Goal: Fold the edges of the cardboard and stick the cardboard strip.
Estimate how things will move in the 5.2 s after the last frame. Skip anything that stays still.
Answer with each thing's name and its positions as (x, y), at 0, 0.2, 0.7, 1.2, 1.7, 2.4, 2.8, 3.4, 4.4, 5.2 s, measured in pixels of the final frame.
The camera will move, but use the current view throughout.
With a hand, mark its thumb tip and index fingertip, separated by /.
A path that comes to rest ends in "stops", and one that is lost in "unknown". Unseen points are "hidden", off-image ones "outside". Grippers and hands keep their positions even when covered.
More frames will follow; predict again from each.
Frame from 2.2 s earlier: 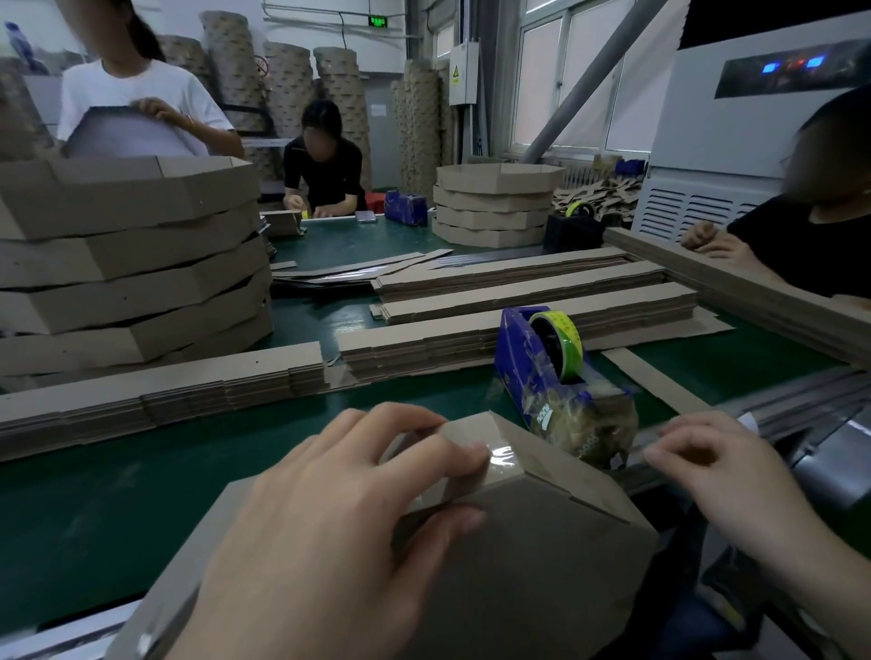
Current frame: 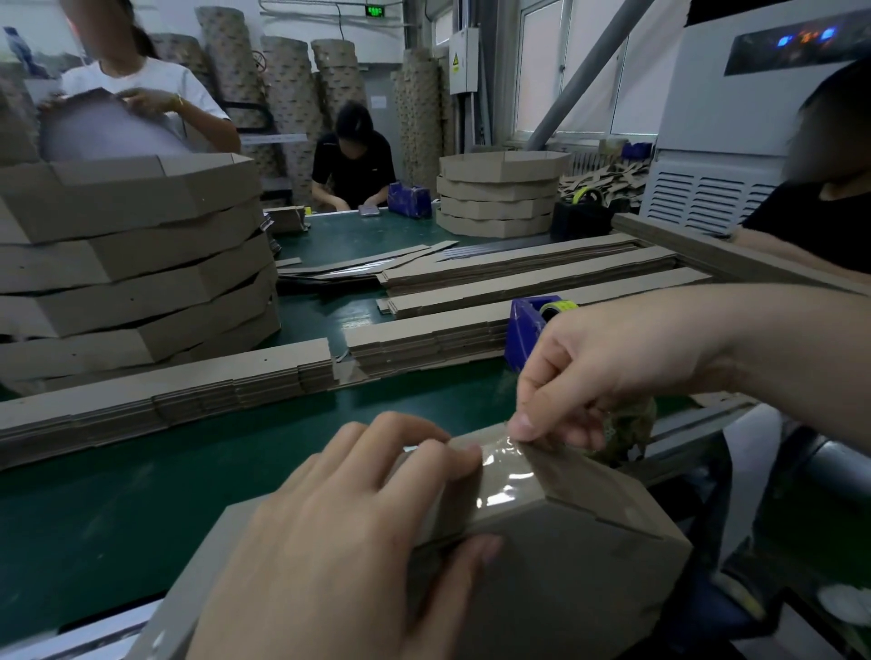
octagonal cardboard box: (476, 572) (478, 576) (465, 577) (448, 582) (411, 574) (339, 598) (309, 602) (318, 610) (319, 586) (319, 577)
piece of clear tape: (506, 474) (512, 477) (496, 479) (478, 485) (392, 470) hidden hidden hidden hidden hidden
left hand: (496, 526)/(493, 454) (492, 559)/(483, 504) (492, 532)/(485, 459) (486, 552)/(484, 463) (380, 551)/(392, 441) (342, 522)/(377, 472) (326, 503)/(342, 470) (362, 556)/(390, 503) (255, 499)/(278, 480) (231, 499)/(253, 472)
right hand: (509, 447)/(543, 453) (522, 443)/(547, 464) (506, 448)/(551, 463) (489, 508)/(420, 429) (500, 582)/(452, 418) (343, 538)/(326, 433) (372, 532)/(351, 418) (317, 595)/(290, 440) (454, 510)/(439, 457) (460, 494)/(470, 501)

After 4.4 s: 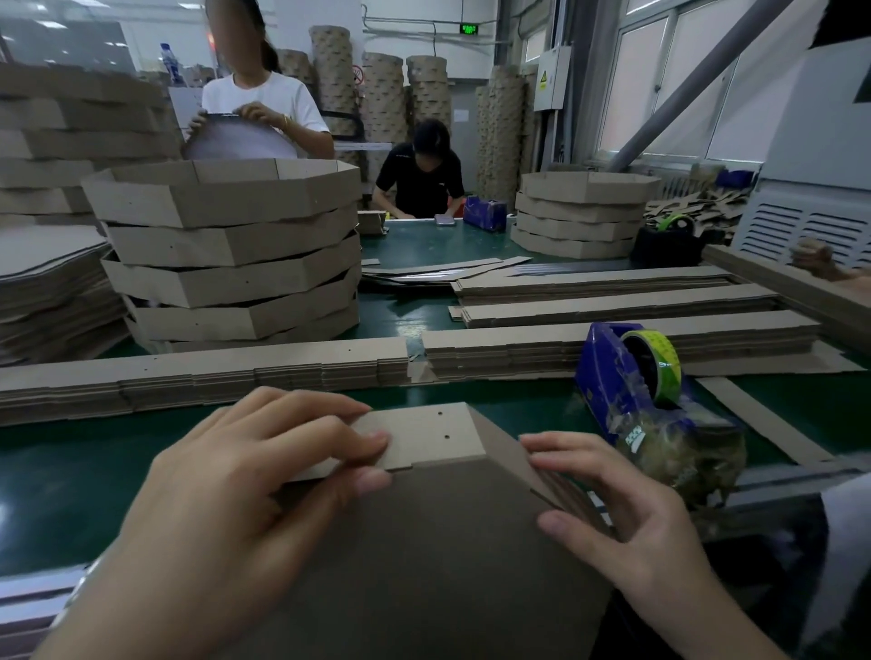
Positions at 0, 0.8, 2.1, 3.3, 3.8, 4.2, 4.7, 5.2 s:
octagonal cardboard box: (415, 558) (415, 551) (454, 565) (404, 569) (400, 571) (416, 576) (399, 597) (394, 601)
left hand: (380, 468)/(389, 457) (362, 464)/(371, 446) (426, 534)/(417, 480) (321, 546)/(334, 467) (336, 527)/(352, 471) (396, 552)/(404, 499) (385, 561)/(404, 495) (389, 575)/(406, 513)
right hand: (539, 516)/(524, 464) (544, 502)/(548, 512) (565, 528)/(544, 487) (526, 531)/(513, 478) (496, 475)/(481, 458) (458, 450)/(481, 490) (453, 420)/(440, 486) (458, 413)/(448, 488)

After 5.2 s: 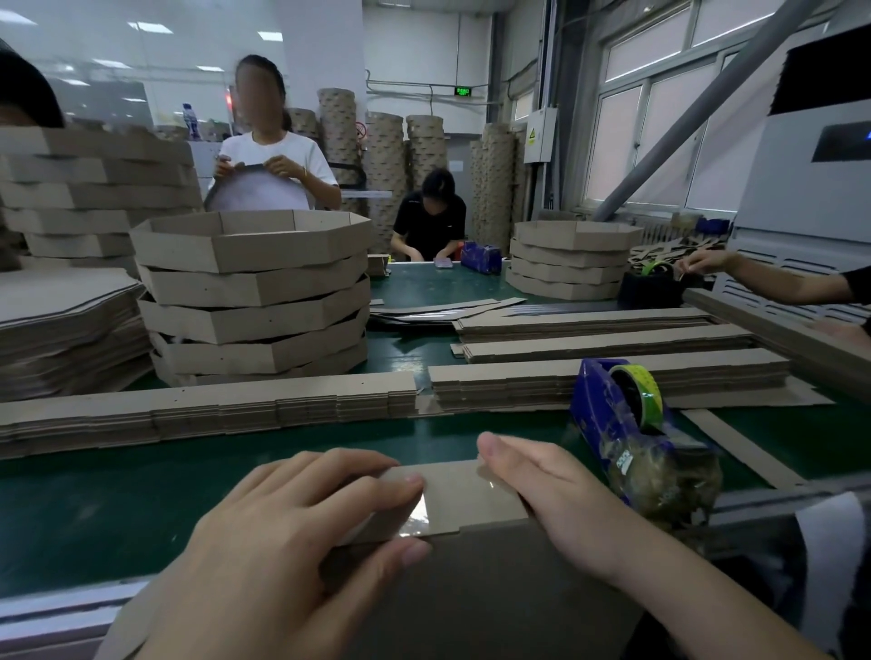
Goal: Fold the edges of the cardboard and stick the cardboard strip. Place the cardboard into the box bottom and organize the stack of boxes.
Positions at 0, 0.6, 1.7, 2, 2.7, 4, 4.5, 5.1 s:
octagonal cardboard box: (429, 578) (395, 546) outside (361, 44) (262, 188) (257, 199) stops
left hand: (430, 546)/(437, 507) (393, 502)/(374, 408) outside (209, 80)/outside (164, 215)/(161, 183) (225, 256)/(210, 233) (231, 263)/(204, 241) (176, 267)/(149, 254)
right hand: (477, 427)/(465, 494) (454, 519)/(448, 408) outside (331, 68)/outside (272, 221)/(234, 174) (331, 230)/(347, 198) (335, 268)/(354, 255) (352, 257)/(348, 270)

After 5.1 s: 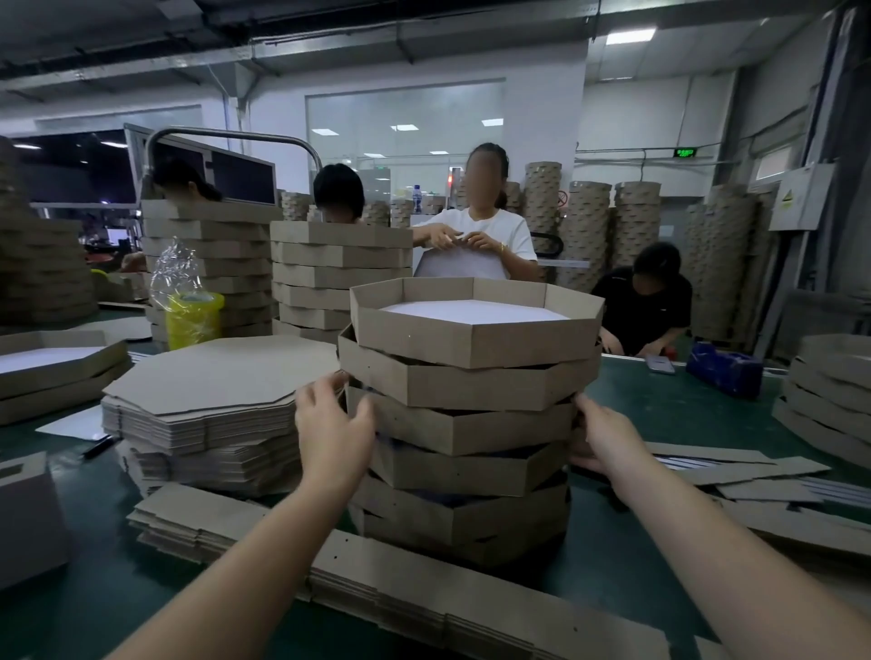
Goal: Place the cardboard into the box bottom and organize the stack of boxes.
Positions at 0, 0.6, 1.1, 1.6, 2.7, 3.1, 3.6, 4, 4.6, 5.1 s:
octagonal cardboard box: (470, 381) (470, 381) (470, 381) (470, 381) (470, 381) (470, 381) (470, 381) (470, 381) (470, 381) (452, 389)
octagonal cardboard box: (461, 429) (451, 430) (443, 435) stops
octagonal cardboard box: (460, 471) (460, 471) (455, 472) (456, 471) (442, 475) stops
left hand: (370, 391)/(349, 370) (398, 417)/(365, 420) (387, 446)/(370, 464) (400, 443)/(381, 463) (396, 477)/(390, 471) (470, 519)/(445, 496) (443, 511)/(429, 501) (443, 524)/(432, 513) (444, 518)/(432, 505) (447, 513)/(433, 503)
right hand: (573, 396)/(563, 408) (556, 392)/(557, 420) (558, 431)/(560, 456) (518, 450)/(530, 461) (553, 509)/(544, 511) (545, 567)/(543, 577) (540, 571)/(538, 581) (529, 494)/(528, 513) (534, 414)/(537, 409) (539, 406)/(542, 415)

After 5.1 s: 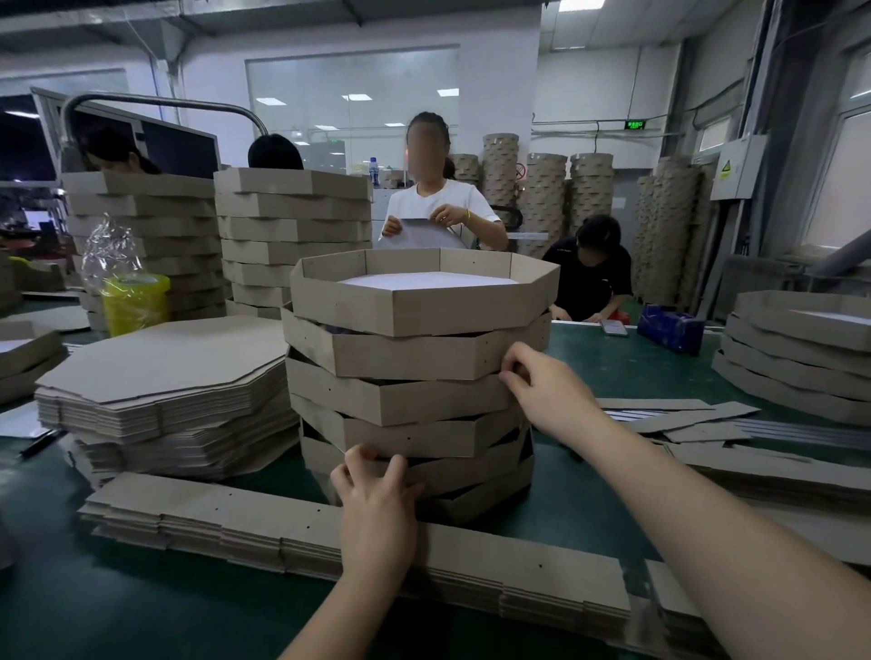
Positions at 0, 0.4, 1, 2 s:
left hand: (418, 476)/(404, 468) (418, 480)/(405, 466) (411, 485)/(402, 471) (400, 490)/(400, 450)
right hand: (502, 367)/(506, 375) (516, 334)/(526, 324) (478, 295)/(488, 283) (512, 431)/(509, 367)

